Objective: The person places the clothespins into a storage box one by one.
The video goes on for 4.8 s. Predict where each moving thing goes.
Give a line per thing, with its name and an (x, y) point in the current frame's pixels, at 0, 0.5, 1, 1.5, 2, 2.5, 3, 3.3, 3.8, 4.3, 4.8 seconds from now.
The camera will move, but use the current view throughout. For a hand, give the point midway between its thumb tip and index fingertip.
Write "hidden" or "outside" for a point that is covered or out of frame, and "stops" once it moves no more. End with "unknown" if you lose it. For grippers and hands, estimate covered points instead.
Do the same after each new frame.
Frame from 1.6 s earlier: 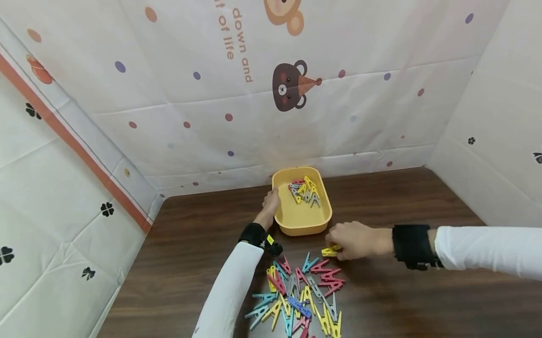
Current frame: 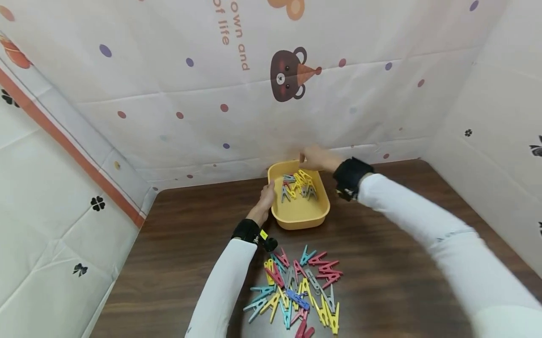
yellow clothespin: (334, 318) (334, 318) (334, 318) (330, 314) (314, 274) (293, 170) (293, 171) stops
right hand: (303, 168) (328, 270) (337, 326) (332, 308) (320, 266) (302, 175) (301, 175) (301, 179) (298, 179) (314, 203) (341, 281)

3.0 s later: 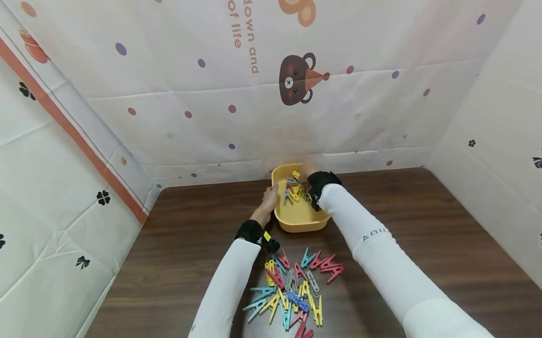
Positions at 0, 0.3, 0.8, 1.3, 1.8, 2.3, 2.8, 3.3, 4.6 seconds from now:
red clothespin: (334, 272) (334, 272) (334, 272) (334, 272) (334, 272) (337, 276) (310, 162) hidden (307, 185)
right hand: (304, 179) (303, 183) (301, 182) (317, 206) (341, 285) (338, 276) (310, 171) (308, 172) (341, 264)

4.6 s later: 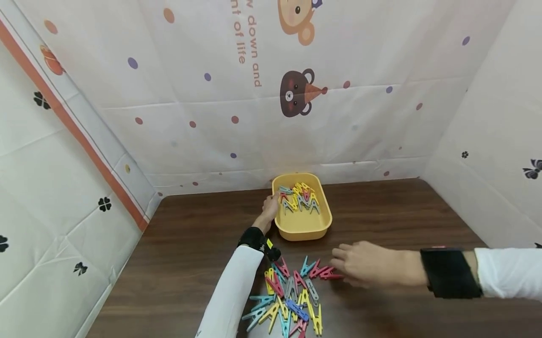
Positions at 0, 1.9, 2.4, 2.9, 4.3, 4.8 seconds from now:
red clothespin: (329, 274) hidden (304, 194) (304, 194) hidden hidden
red clothespin: (317, 270) (317, 270) (317, 270) (312, 272) hidden (298, 187)
right hand: (340, 271) (303, 185) (310, 151) (321, 277) unknown

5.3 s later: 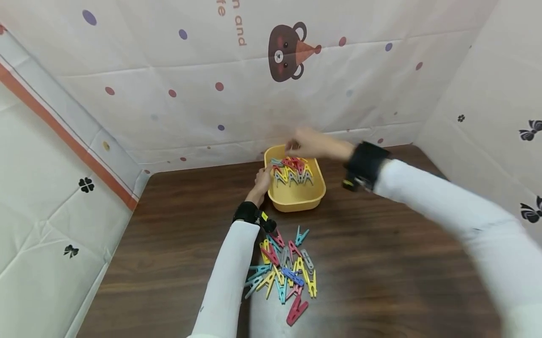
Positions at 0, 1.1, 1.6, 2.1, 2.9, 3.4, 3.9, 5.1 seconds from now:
gray clothespin: (307, 260) (290, 182) (301, 164) hidden hidden hidden hidden hidden
left hand: (270, 167) (270, 167) (271, 167) (270, 166) (270, 167) (271, 167) (264, 191) (260, 270)
right hand: (287, 159) (289, 186) (299, 166) (293, 145) (308, 157) (312, 157) stops

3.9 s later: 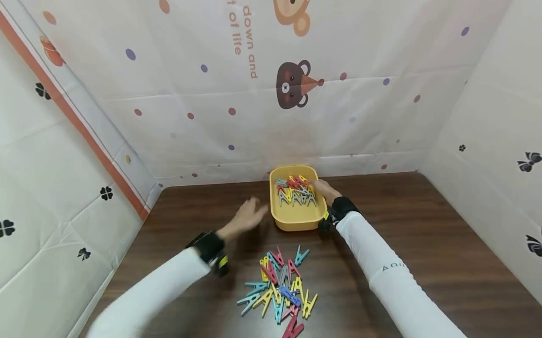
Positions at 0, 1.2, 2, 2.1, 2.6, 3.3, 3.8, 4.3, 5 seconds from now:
teal clothespin: (258, 287) (256, 278) hidden hidden hidden (281, 182) (281, 182) hidden hidden
gray-blue clothespin: (249, 301) (249, 301) (249, 301) (249, 301) (249, 301) (260, 284) (269, 271) (277, 232) (286, 196)
left hand: (267, 208) (258, 286) (290, 172) (292, 181) (290, 184) (264, 313) (272, 270) (293, 157) (293, 180)

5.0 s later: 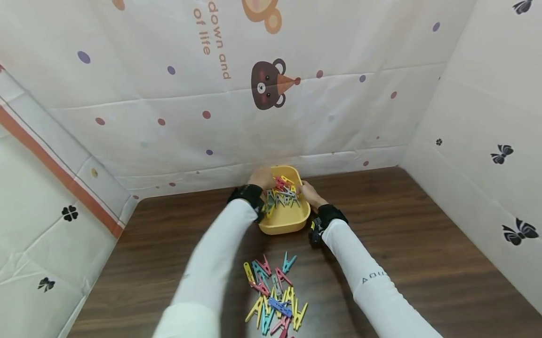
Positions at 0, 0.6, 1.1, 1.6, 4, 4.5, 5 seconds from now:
gray-blue clothespin: (269, 199) (261, 207) stops
yellow clothespin: (249, 273) (253, 253) (255, 238) (280, 158) hidden hidden hidden

